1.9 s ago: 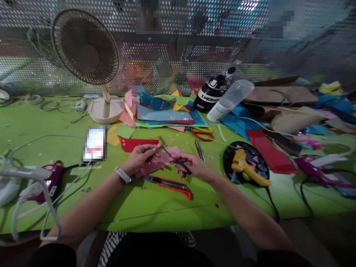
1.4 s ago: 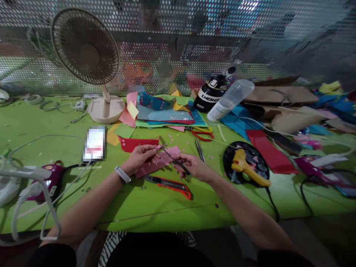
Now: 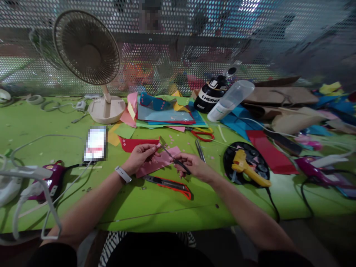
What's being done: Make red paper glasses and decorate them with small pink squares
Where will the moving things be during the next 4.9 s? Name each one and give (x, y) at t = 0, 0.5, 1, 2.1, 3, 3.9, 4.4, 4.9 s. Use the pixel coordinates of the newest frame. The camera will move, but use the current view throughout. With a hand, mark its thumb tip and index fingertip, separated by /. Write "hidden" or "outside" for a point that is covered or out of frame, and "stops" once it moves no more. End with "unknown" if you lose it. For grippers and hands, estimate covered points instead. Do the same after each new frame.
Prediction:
right hand: (173, 168)/(172, 163) (172, 168)/(171, 164) (171, 170)/(171, 164) (172, 168)/(172, 163) (171, 168)/(172, 165) (174, 159)/(176, 162) (174, 162)/(174, 164) (174, 162)/(175, 163)

